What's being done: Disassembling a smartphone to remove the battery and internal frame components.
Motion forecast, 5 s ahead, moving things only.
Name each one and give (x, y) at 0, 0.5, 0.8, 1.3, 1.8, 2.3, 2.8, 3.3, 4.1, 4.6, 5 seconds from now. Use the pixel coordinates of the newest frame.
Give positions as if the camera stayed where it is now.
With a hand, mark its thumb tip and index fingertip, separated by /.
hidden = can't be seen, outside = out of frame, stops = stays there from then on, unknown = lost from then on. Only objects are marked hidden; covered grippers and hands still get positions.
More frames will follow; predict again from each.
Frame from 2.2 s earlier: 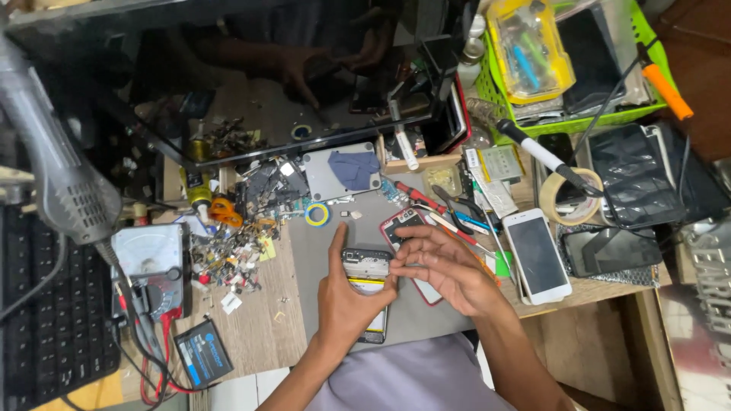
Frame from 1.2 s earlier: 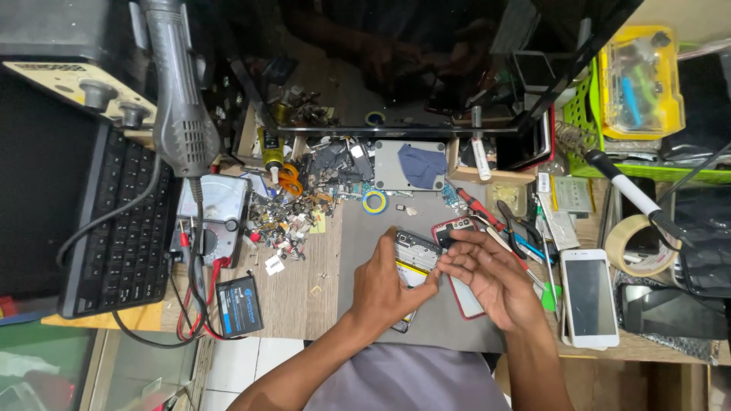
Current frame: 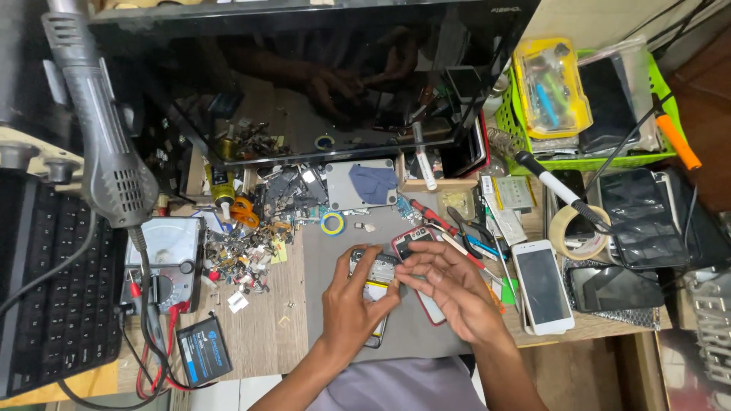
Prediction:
left hand: (393, 282)/(381, 248) (393, 285)/(382, 250) (393, 286)/(380, 252) (394, 291)/(383, 251) (392, 287)/(378, 245) (391, 285)/(377, 244) (385, 279)/(381, 242) (379, 278)/(379, 241) stops
right hand: (430, 271)/(411, 248) (439, 263)/(410, 248) (428, 274)/(407, 252) (437, 260)/(410, 246) (399, 275)/(403, 246) (392, 274)/(394, 248) (385, 280)/(383, 249) (392, 286)/(386, 253) (389, 282)/(384, 251) (392, 286)/(388, 257) (390, 288)/(389, 260)

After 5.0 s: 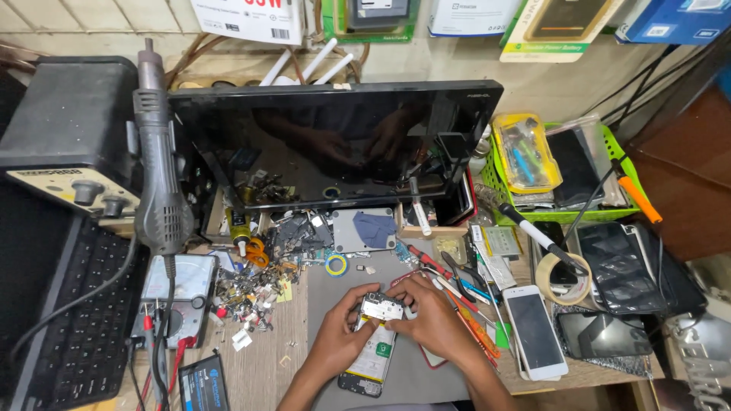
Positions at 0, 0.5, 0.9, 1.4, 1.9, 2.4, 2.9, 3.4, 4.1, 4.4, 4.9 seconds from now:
silver and black motherboard cover plate: (382, 308) (381, 309) (380, 308) (382, 309) (383, 311) (384, 312) (384, 310) (382, 312) (384, 326) stops
small red-orange screwdriver: (476, 338) (476, 338) (476, 338) (476, 338) (476, 338) (476, 338) (476, 338) (476, 338) (466, 322) (461, 320) (456, 301)
left hand: (377, 319)/(381, 286) (374, 321)/(380, 287) (372, 321)/(379, 288) (371, 322)/(379, 288) (374, 322)/(382, 289) (375, 323)/(379, 287) (378, 322)/(379, 289) (374, 326)/(375, 289) (369, 330)/(378, 303) (363, 330)/(372, 304) (394, 350)/(367, 314)
right hand: (388, 326)/(387, 299) (389, 326)/(386, 297) (390, 324)/(385, 298) (391, 327)/(387, 300) (392, 328)/(390, 301) (383, 329)/(388, 302) (388, 328)/(388, 300) (386, 331)/(386, 299) (472, 338)/(463, 319) (472, 342)/(460, 312) (465, 328)/(450, 277)

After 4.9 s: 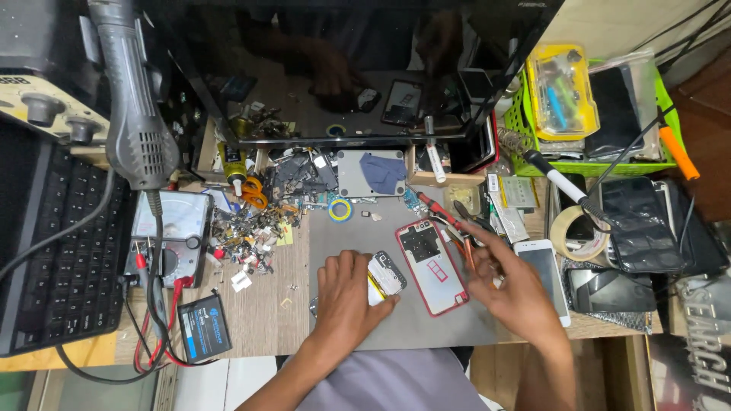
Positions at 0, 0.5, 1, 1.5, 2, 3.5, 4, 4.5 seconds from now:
small red-orange screwdriver: (469, 253) (408, 246) (404, 244) (400, 253) (395, 252) (398, 253) (398, 252) (395, 260)
left hand: (397, 299)/(370, 262) (396, 303)/(376, 262) (394, 302)/(376, 262) (394, 303)/(376, 263) (394, 303)/(374, 266) (390, 302)/(380, 264) (392, 302)/(381, 272) (389, 304)/(378, 278)
right hand: (475, 281)/(462, 228) (409, 257)/(407, 231) (406, 257)/(401, 230) (393, 263)/(390, 245) (390, 263)/(385, 245) (394, 260)/(390, 241) (393, 260)/(391, 241) (390, 264)/(386, 249)

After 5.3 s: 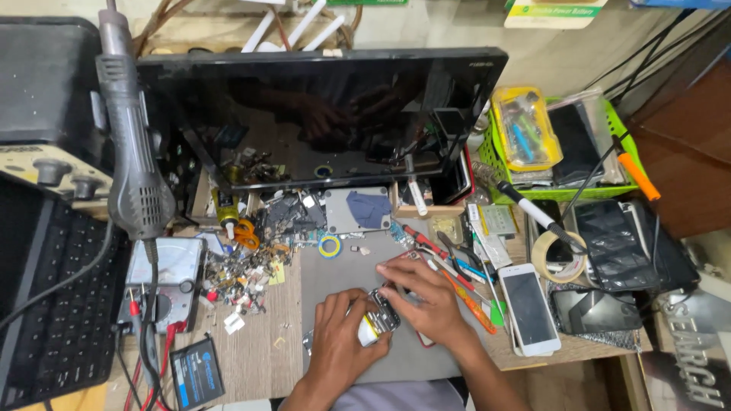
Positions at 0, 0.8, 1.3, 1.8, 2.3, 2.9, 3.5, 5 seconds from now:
silver and black motherboard cover plate: (383, 313) (400, 309) (418, 325) (448, 345) (453, 332) (447, 323) (439, 309) (356, 272)
small red-orange screwdriver: (389, 277) (423, 274) (450, 276) (450, 278) (452, 277) (454, 276) (465, 288) hidden
left hand: (384, 334)/(376, 311) (403, 331)/(386, 320) (421, 347)/(419, 302) (443, 373)/(429, 288) (445, 354)/(430, 279) (441, 344)/(435, 297) (441, 341)/(415, 270) (371, 349)/(353, 304)
right hand: (385, 286)/(380, 267) (424, 278)/(423, 256) (457, 276)/(468, 247) (453, 277)/(468, 249) (455, 277)/(468, 250) (458, 278)/(471, 251) (483, 306)/(461, 271) (415, 262)/(401, 243)

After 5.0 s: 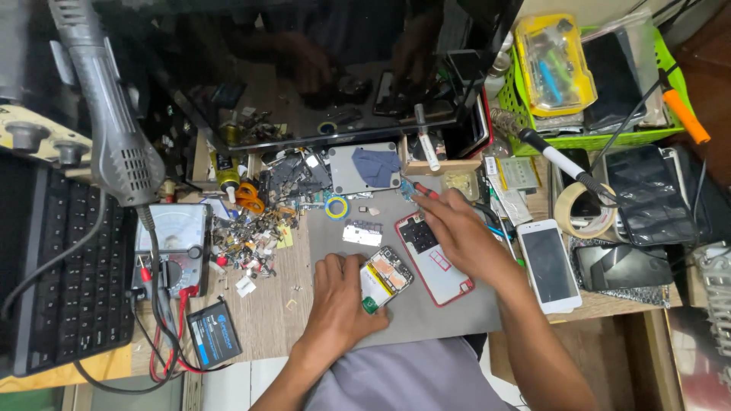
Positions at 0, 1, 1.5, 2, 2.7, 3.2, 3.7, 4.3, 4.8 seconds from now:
opened smartphone with exposed battery: (372, 288) (375, 285) (380, 287) (386, 290) (388, 289) (388, 286) (389, 288) stops
left hand: (382, 308)/(362, 265) (391, 280)/(383, 261) (394, 280)/(389, 258) (401, 282)/(403, 259) (401, 281)/(404, 260) (401, 280)/(401, 257) (401, 285)/(400, 259) stops
right hand: (425, 220)/(410, 200) (466, 256)/(460, 240) (442, 266)/(444, 246) (409, 272)/(415, 259) (407, 270)/(413, 253) (409, 266)/(410, 254) (407, 267)/(410, 258) (408, 269)/(415, 264) (410, 271)/(407, 250)

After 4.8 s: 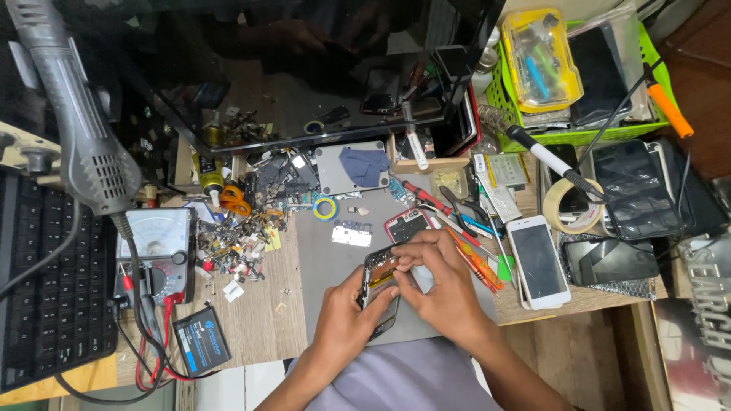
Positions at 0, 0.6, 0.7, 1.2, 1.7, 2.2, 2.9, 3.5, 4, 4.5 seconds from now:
opened smartphone with exposed battery: (382, 292) (380, 291) (379, 291) (380, 290) (380, 292) (375, 290) (365, 282) stops
left hand: (392, 289)/(392, 263) (387, 288)/(390, 261) (388, 290)/(389, 266) (385, 290)/(383, 277) (387, 291)/(385, 267) (385, 287)/(385, 258) (360, 281)/(367, 256) (331, 266)/(359, 253) (333, 262)/(360, 250) (342, 267)/(354, 249)
right hand: (399, 271)/(396, 251) (389, 276)/(392, 257) (388, 274)/(394, 256) (388, 281)/(397, 263) (390, 274)/(390, 250) (392, 272)/(388, 250) (395, 284)/(394, 258) (388, 287)/(365, 265) (388, 287)/(347, 265) (389, 287)/(363, 281)

